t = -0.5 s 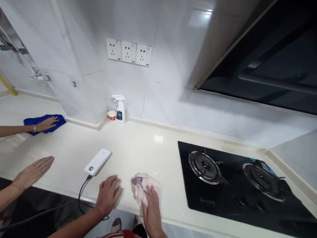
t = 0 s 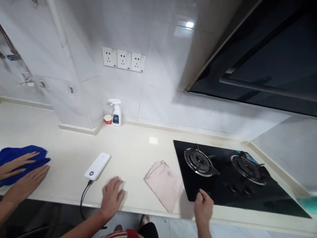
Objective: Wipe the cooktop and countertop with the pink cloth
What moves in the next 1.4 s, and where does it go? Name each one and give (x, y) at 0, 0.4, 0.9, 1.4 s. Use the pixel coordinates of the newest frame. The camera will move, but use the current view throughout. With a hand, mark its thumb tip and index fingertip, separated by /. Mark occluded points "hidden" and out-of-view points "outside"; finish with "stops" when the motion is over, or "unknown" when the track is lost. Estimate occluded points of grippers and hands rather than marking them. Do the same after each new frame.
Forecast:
pink cloth: (164, 184) (164, 183) (162, 172) (167, 169)
left hand: (122, 190)/(124, 182) (165, 193)/(167, 179) (172, 180)/(172, 167) (182, 171)/(179, 162)
right hand: (198, 190)/(197, 186) (198, 189)/(202, 184) (192, 206)/(186, 199) (226, 210)/(220, 214)

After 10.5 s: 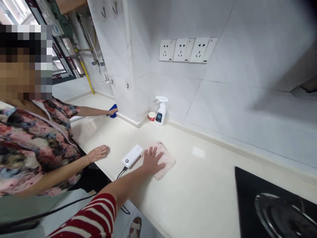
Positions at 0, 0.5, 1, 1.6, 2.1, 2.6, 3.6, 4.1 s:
pink cloth: (160, 161) (134, 189) (134, 186) outside outside hidden hidden outside
left hand: (165, 166)/(162, 153) (135, 205)/(140, 182) (131, 208)/(142, 185) outside outside outside (194, 195)/(191, 184) (194, 195)/(190, 184)

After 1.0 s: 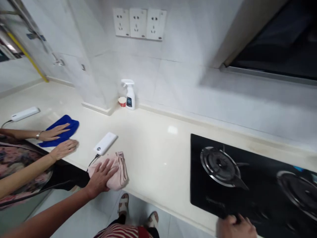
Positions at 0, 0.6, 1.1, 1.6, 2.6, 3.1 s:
pink cloth: (110, 171) (185, 210) (198, 213) outside outside (313, 224)
left hand: (109, 189)/(118, 168) (184, 223)/(198, 216) (194, 231)/(212, 223) (186, 189)/(191, 180) (161, 163)/(159, 156) (160, 163)/(159, 156)
right hand: (233, 217)/(238, 208) (244, 224)/(241, 219) (213, 237)/(206, 225) outside outside (294, 208)/(294, 211)

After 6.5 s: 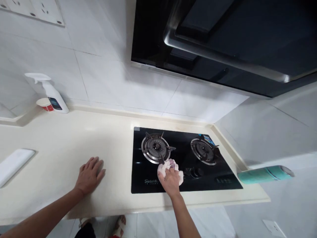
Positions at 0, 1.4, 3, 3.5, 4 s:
pink cloth: (170, 173) hidden (205, 202) (149, 211) (52, 226)
left hand: (102, 170)/(102, 162) (103, 169)/(102, 162) (104, 169)/(103, 161) (102, 173)/(104, 166) (47, 207)/(58, 201)

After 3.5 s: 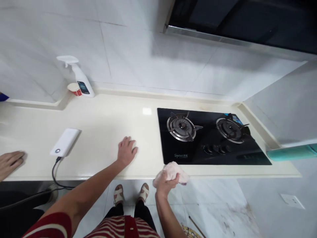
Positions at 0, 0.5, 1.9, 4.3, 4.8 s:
pink cloth: (180, 177) (109, 182) (92, 174) (103, 113) (123, 136)
left hand: (135, 148)/(135, 142) (103, 169)/(108, 166) (93, 189)/(99, 170) (111, 112)/(102, 106) (134, 140)/(129, 128)

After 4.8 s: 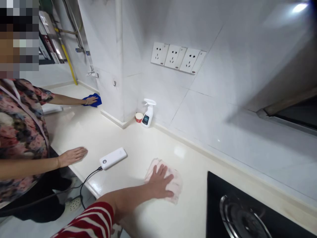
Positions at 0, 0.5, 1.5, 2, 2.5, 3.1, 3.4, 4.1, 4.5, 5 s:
pink cloth: (163, 180) (161, 212) (158, 204) (159, 204) (160, 209) (158, 209) (164, 216) (133, 183) (165, 223) (182, 217)
left hand: (174, 195)/(173, 175) (165, 232)/(172, 213) (145, 183)/(147, 188) (144, 190)/(147, 186) (147, 209)/(150, 209) outside (135, 211)/(139, 212) (117, 189)/(122, 183) (120, 188)/(123, 182) (122, 190)/(123, 183)

